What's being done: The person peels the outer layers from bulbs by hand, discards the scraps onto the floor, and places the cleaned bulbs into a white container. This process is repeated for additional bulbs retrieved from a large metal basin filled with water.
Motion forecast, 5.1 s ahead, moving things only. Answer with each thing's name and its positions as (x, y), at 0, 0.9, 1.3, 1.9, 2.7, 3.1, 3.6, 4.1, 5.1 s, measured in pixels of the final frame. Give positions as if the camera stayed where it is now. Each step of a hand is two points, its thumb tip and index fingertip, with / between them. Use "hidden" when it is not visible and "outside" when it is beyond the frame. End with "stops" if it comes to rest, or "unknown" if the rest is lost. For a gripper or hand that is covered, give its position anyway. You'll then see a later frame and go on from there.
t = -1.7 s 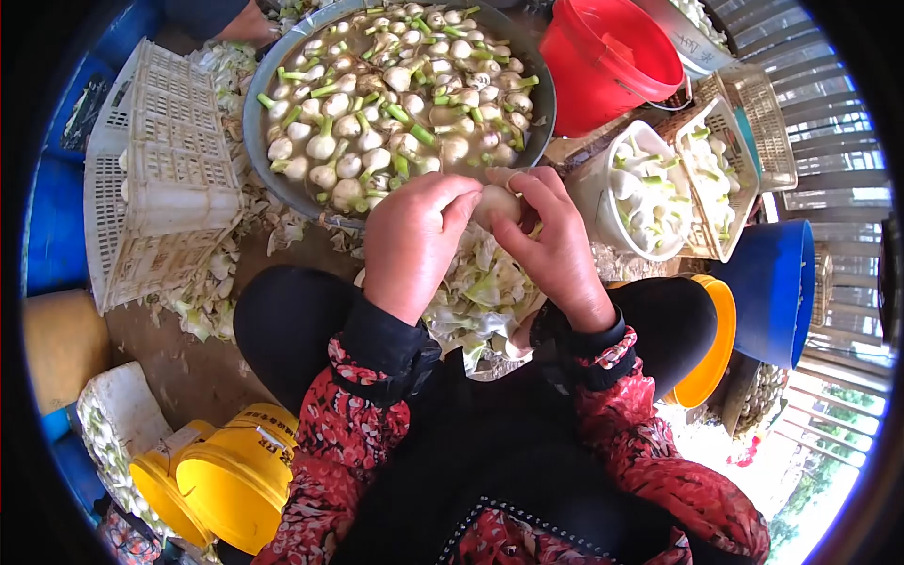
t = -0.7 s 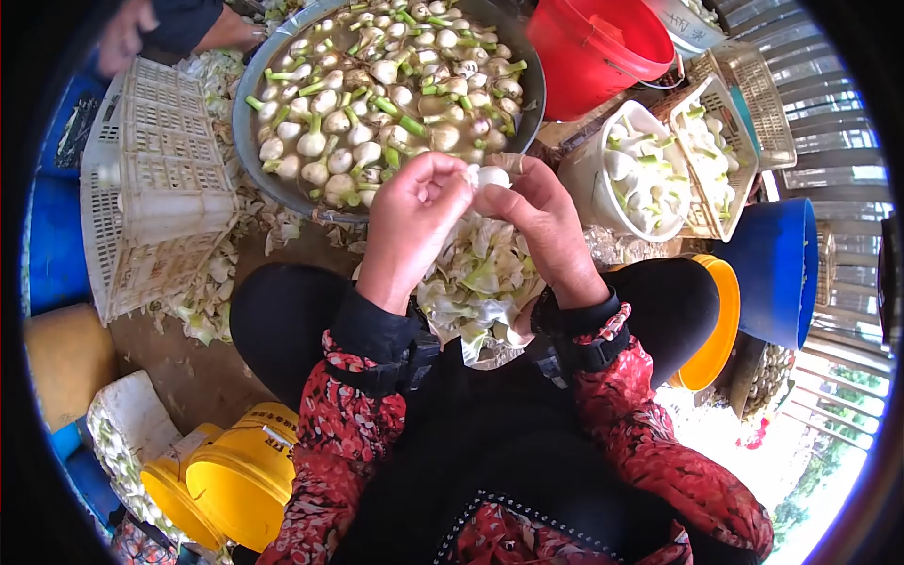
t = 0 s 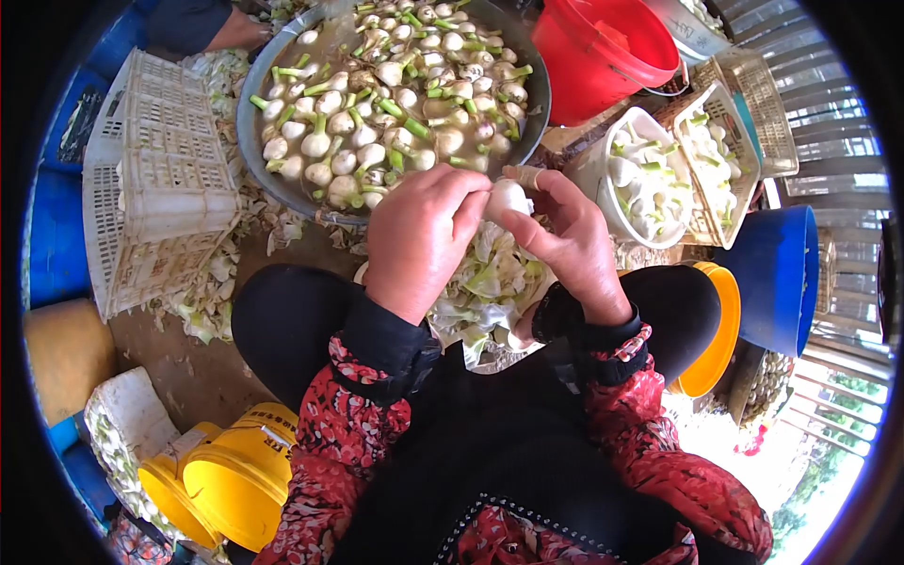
garlic bulb with green stem: (507, 201) (510, 182) (521, 181) (515, 208) (659, 161) hidden hidden hidden hidden
garlic bulb with green stem: hidden hidden hidden hidden hidden (493, 159) (465, 159) (480, 194) (520, 182)
left hand: (472, 196)/(475, 186) (477, 185)/(472, 175) (480, 180)/(480, 192) (490, 196)/(491, 171) (494, 267)/(491, 254) (475, 256)/(461, 252) (451, 192)/(445, 167) (454, 190)/(454, 174) (452, 168)/(454, 159)
right hand: (507, 214)/(518, 183) (498, 197)/(528, 168) (524, 209)/(527, 159) (531, 227)/(530, 182) (670, 181)/(645, 164) (478, 163)/(488, 156) (473, 132)/(475, 145) (476, 203)/(488, 175) (516, 200)/(512, 153)

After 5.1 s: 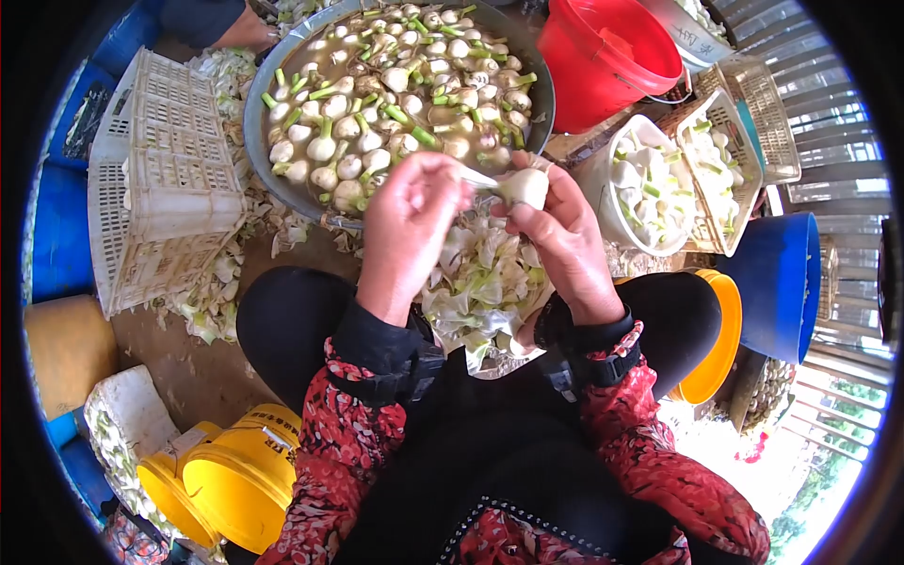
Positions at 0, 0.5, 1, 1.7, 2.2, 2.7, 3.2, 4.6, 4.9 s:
garlic bulb with green stem: (524, 189) (515, 210) (520, 210) (513, 208) (520, 203) (541, 202) (567, 185) hidden hidden
large garlic bulb with green stem: (456, 145) (456, 145) (456, 145) (456, 145) (456, 145) (456, 145) (456, 145) (452, 140) (475, 170)
left hand: (457, 175)/(459, 166) (486, 205)/(487, 194) (491, 215)/(499, 191) (476, 204)/(484, 188) (470, 188)/(472, 174) (451, 175)/(453, 165) (512, 250)/(520, 238) (453, 216)/(442, 200) (447, 181)/(433, 140)
right hand: (520, 207)/(516, 161) (509, 232)/(508, 184) (517, 242)/(513, 182) (503, 225)/(534, 200) (551, 233)/(542, 186) (556, 218)/(537, 186) (590, 194)/(564, 189) (442, 150)/(452, 141) (481, 140)/(462, 143)

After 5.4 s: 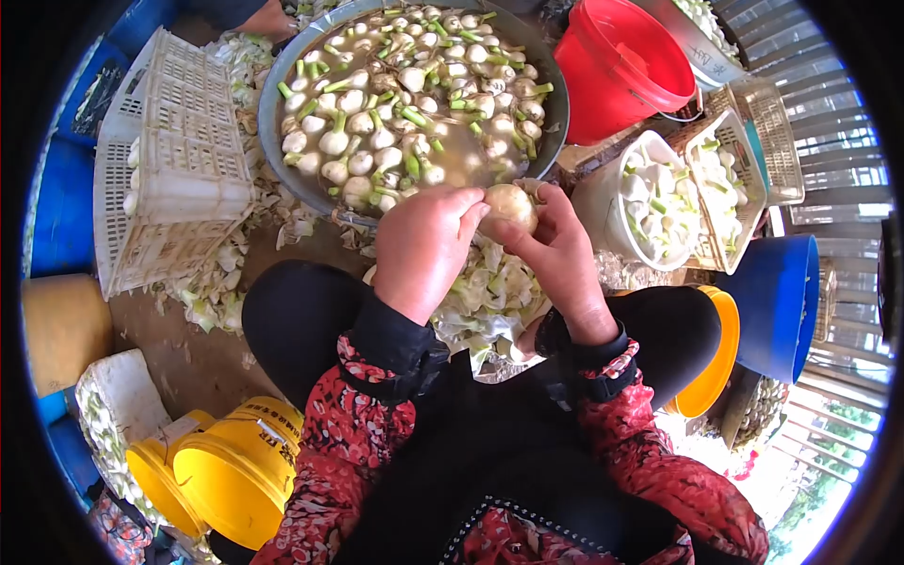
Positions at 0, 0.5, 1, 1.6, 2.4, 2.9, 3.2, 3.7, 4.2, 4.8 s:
large garlic bulb with green stem: (508, 210) (529, 198) (530, 216) (524, 199) (571, 196) (536, 217) (530, 225) (552, 200) (573, 195) hidden
left hand: (482, 208)/(476, 194) (481, 186)/(477, 181) (506, 213)/(511, 189) (474, 172)/(472, 167) (469, 216)/(463, 208) (508, 211)/(514, 185) (496, 204)/(492, 193) (526, 216)/(510, 173) (516, 255)/(499, 232) (487, 272)/(471, 270)
right hand: (497, 227)/(523, 190) (524, 205)/(538, 170) (528, 233)/(531, 190) (517, 224)/(538, 189) (600, 217)/(572, 175) (540, 227)/(535, 190) (524, 243)/(529, 192) (547, 219)/(562, 182) (610, 197)/(569, 187) (602, 131)/(585, 125)

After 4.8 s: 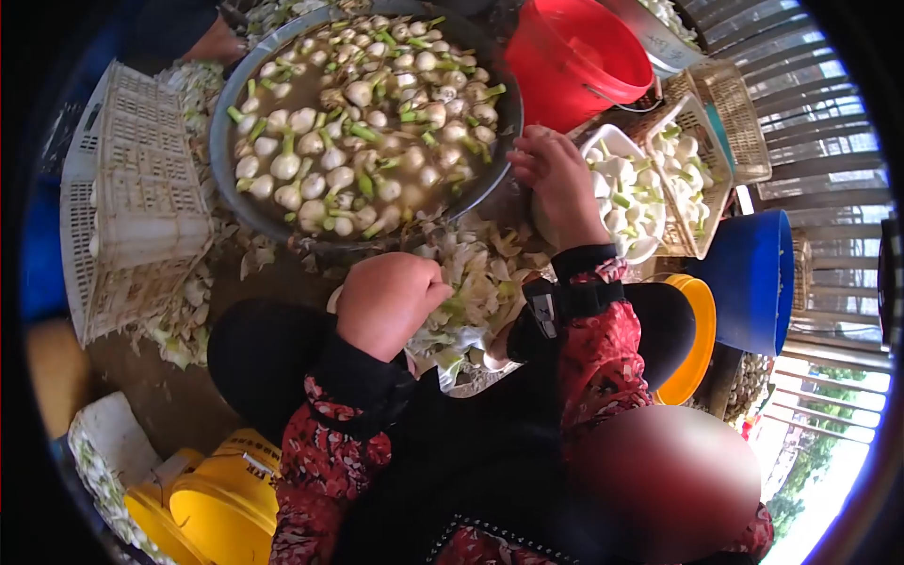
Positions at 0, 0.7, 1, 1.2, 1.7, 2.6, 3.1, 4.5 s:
garlic bulb with green stem: hidden (440, 188) (434, 177) (427, 184) (446, 198) (463, 205) (482, 222) (492, 208)
left hand: (446, 292)/(430, 291) (430, 261)/(422, 237) (419, 202)/(392, 170) (420, 207)/(405, 166) (412, 199)/(412, 191) (429, 208)/(425, 194) (445, 217)/(457, 191) (430, 179)/(416, 151)
right hand: (556, 132)/(539, 127) (442, 198)/(449, 169) (445, 204)/(447, 166) (447, 211)/(447, 165) (443, 215)/(469, 185) (463, 221)/(480, 186) (514, 223)/(496, 196) (507, 226)/(509, 187)

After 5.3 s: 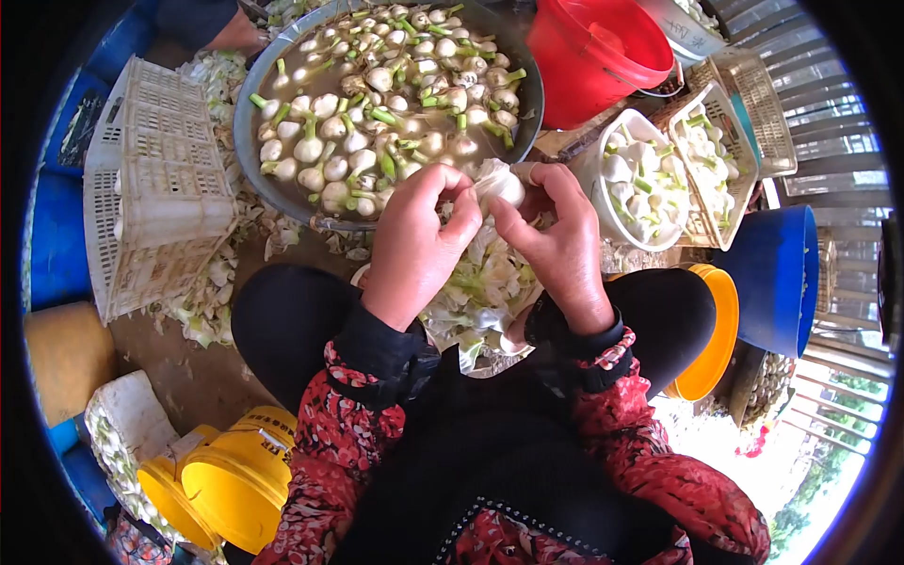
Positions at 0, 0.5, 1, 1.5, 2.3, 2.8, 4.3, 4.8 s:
garlic bulb with green stem: (499, 188) (500, 185) (497, 185) (563, 179) hidden hidden hidden hidden
garlic bulb with green stem: (463, 145) (463, 145) (463, 145) (463, 145) (464, 144) (442, 146) (499, 197) (493, 216)
left hand: (470, 200)/(460, 191) (478, 191)/(466, 196) (471, 193)/(467, 177) (429, 163)/(437, 152) (454, 237)/(445, 232) (429, 185)/(420, 159) (469, 206)/(475, 177) (464, 201)/(461, 198)
right hand: (493, 210)/(519, 181) (502, 208)/(517, 179) (501, 210)/(527, 181) (587, 185)/(545, 175) (457, 147)/(479, 121) (450, 146)/(465, 130) (488, 219)/(505, 163) (494, 251)/(490, 175)

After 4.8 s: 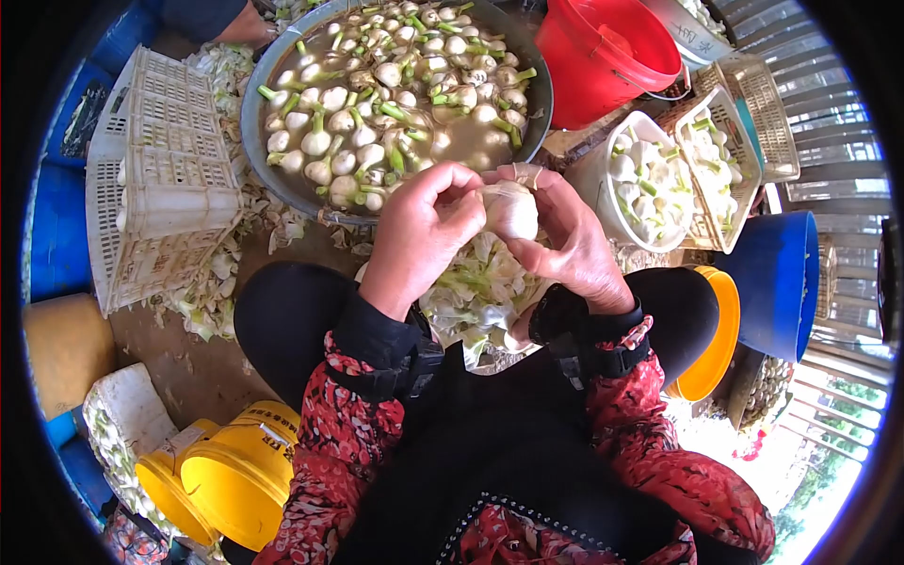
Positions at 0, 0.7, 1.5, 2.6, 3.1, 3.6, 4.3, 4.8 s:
garlic bulb with green stem: (508, 212) (502, 196) (475, 181) (535, 161) (541, 193) (529, 191) (550, 170) (508, 194)
left hand: (478, 197)/(475, 194) (479, 185)/(475, 176) (434, 156)/(440, 163) (391, 140)/(423, 127) (510, 220)/(500, 200) (510, 223)/(502, 188) (519, 226)/(507, 187) (477, 186)/(474, 178)
right hand: (508, 247)/(505, 172) (483, 219)/(511, 170) (484, 200)/(505, 154) (563, 162)/(553, 144) (572, 163)/(564, 167) (563, 166)/(560, 192) (583, 169)/(566, 187) (521, 209)/(523, 226)

